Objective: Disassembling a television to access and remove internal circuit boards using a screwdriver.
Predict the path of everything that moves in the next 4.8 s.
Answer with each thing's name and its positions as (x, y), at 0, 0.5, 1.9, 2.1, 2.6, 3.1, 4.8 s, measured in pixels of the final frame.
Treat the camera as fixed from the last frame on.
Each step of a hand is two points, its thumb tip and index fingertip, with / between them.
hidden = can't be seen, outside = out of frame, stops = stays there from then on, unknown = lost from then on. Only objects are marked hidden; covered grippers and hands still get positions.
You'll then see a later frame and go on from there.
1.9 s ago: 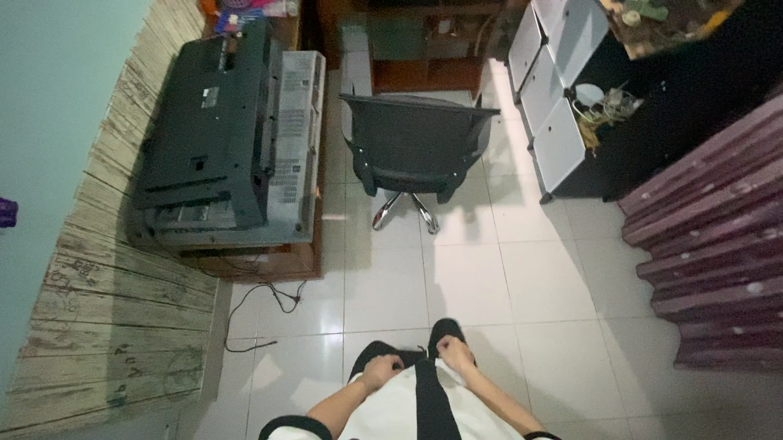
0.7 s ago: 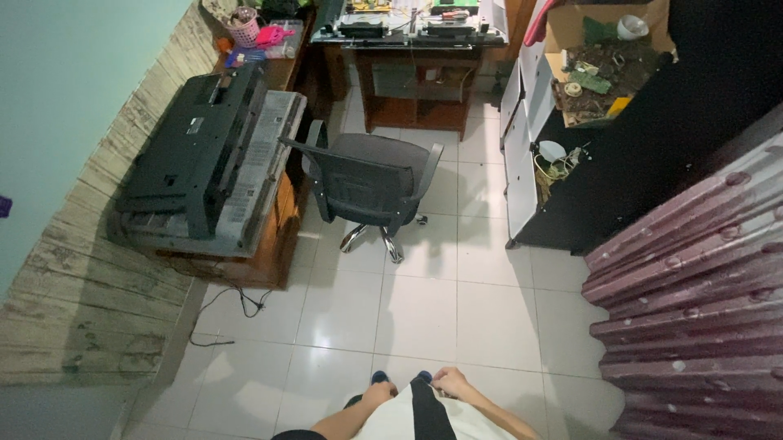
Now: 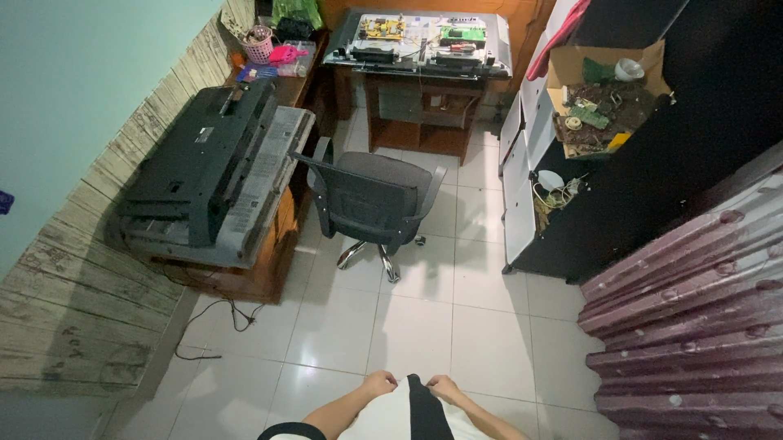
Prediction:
left hand: (399, 385)/(400, 385) (416, 327)/(416, 325) (418, 144)/(417, 148) (420, 191)/(416, 191) (415, 295)/(414, 298) (404, 401)/(397, 402) (438, 300)/(455, 289)
right hand: (425, 387)/(424, 387) (422, 324)/(424, 325) (431, 159)/(432, 152) (424, 193)/(426, 188) (415, 309)/(414, 307) (418, 407)/(416, 403) (466, 293)/(459, 270)

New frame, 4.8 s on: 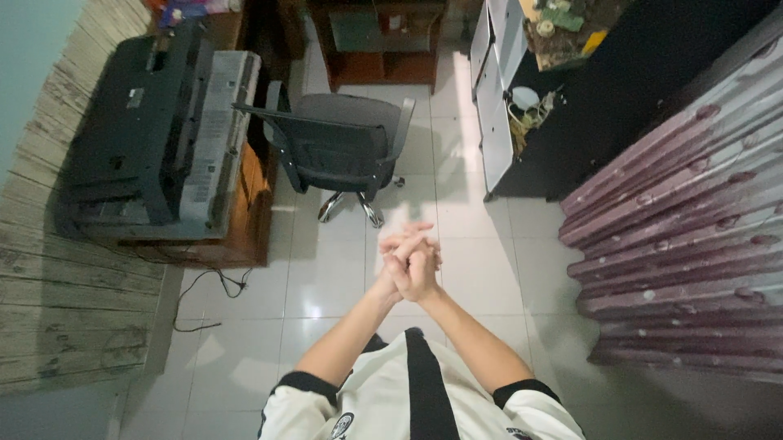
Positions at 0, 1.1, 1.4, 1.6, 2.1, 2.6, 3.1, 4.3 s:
left hand: (415, 241)/(432, 228) (434, 267)/(432, 272) (421, 280)/(418, 280) (409, 238)/(407, 245) (414, 200)/(411, 204) (449, 149)/(444, 155) (444, 118)/(441, 124) (430, 39)/(429, 44)
right hand: (440, 231)/(431, 209) (427, 251)/(424, 253) (434, 263)/(434, 268) (432, 238)/(429, 247) (427, 200)/(427, 204) (479, 156)/(478, 162) (463, 143)/(463, 149) (460, 40)/(460, 47)

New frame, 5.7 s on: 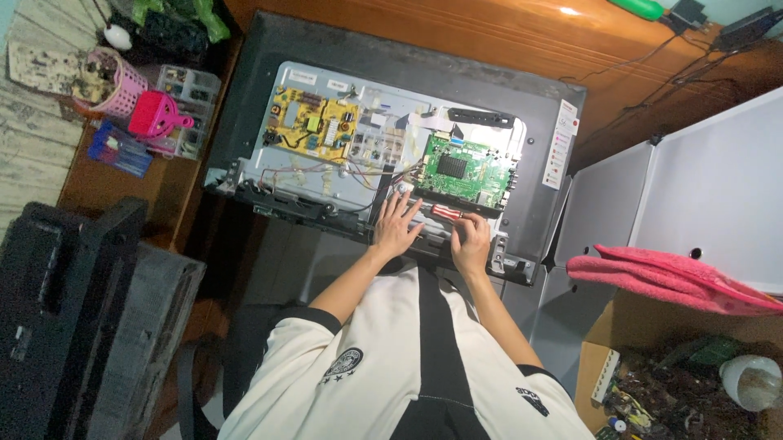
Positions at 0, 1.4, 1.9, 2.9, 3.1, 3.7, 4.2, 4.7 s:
red and white handled screwdriver: (440, 210) (439, 215) (441, 217) (440, 226) (441, 228) (403, 212) (409, 197) (419, 194)
left hand: (424, 226)/(421, 201) (426, 224)/(424, 214) (396, 190)/(403, 188) (404, 187)/(412, 193) (413, 185)/(420, 191) (371, 168)/(378, 177) (393, 139)/(389, 142) (396, 137)/(395, 143)
right hand: (456, 229)/(456, 223) (452, 229)/(454, 213) (446, 230)/(453, 218) (451, 234)/(449, 235) (450, 237)/(446, 240) (399, 221)/(394, 225) (400, 203)/(395, 206) (408, 199)/(403, 200)

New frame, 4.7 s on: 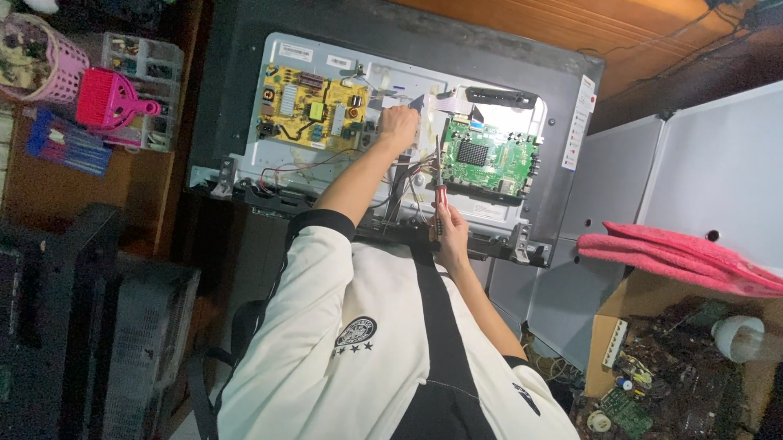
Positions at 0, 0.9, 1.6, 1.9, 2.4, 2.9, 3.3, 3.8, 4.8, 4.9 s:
red and white handled screwdriver: (440, 189) (441, 187) (438, 172) (445, 171) (451, 180) (476, 193) (490, 196) (480, 201) stops
left hand: (409, 125)/(408, 131) (402, 126)/(402, 132) (415, 187)/(414, 185) (417, 190)/(416, 189) (422, 201)/(423, 195) (399, 182)/(400, 171) (412, 211)/(414, 210) (421, 213)/(422, 212) (422, 205)/(421, 208) (419, 207)/(419, 211)
right hand: (440, 203)/(432, 203) (441, 200)/(432, 204) (412, 194)/(422, 187) (415, 194)/(427, 186) (421, 198)/(429, 191) (443, 207)/(453, 201) (457, 209)/(467, 206) (448, 216)/(459, 210) stops

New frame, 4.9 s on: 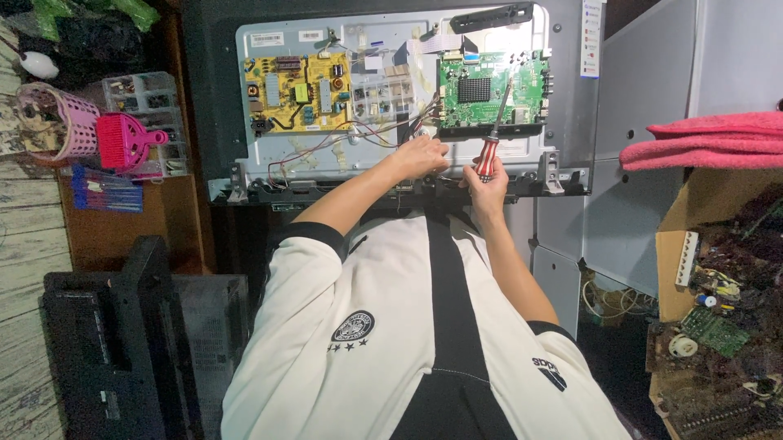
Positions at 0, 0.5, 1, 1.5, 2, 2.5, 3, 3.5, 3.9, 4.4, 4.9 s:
red and white handled screwdriver: (492, 143) (492, 142) (495, 143) (491, 143) (490, 147) (528, 178) (526, 195) (513, 214) (576, 213) (641, 232) (635, 217)
left hand: (434, 165)/(434, 169) (438, 170)/(446, 174) (432, 174)/(441, 172) (406, 173)/(401, 173) (379, 182)/(379, 192) (411, 232)/(412, 216) (416, 233)/(403, 192) (429, 233)/(423, 192) (483, 222)/(479, 194) (551, 215)/(553, 185) (550, 208)/(555, 192)
right hand: (464, 166)/(473, 158) (466, 166)/(475, 156) (468, 167)/(478, 159) (465, 171)/(474, 162) (470, 177)/(477, 168) (506, 204)/(515, 202) (505, 220)/(514, 217) (495, 238)/(500, 230) (573, 237)/(587, 227) (647, 236)/(680, 226) (638, 221)/(666, 209)

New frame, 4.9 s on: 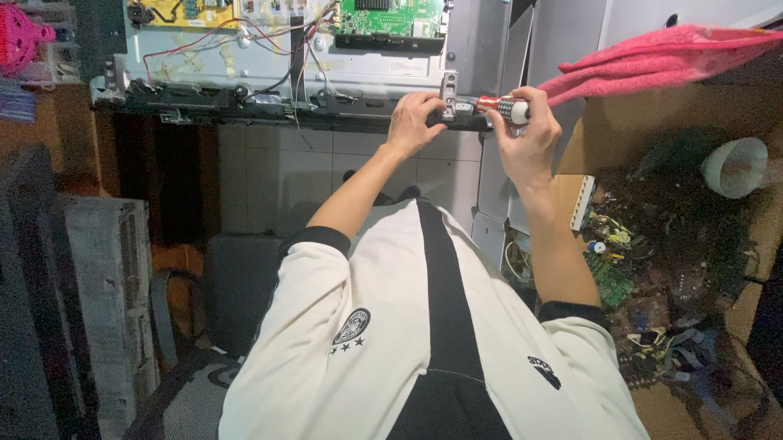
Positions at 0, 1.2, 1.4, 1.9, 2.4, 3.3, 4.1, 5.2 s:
red and white handled screwdriver: (488, 105) (483, 99) (484, 100) (478, 101) (467, 100) stops
right hand: (493, 113)/(515, 93) (487, 100)/(507, 82) (488, 100)/(507, 81) (482, 107)/(496, 86) (462, 111)/(464, 98) (460, 95)/(475, 86) (468, 106)/(474, 84) (465, 95)/(478, 82)

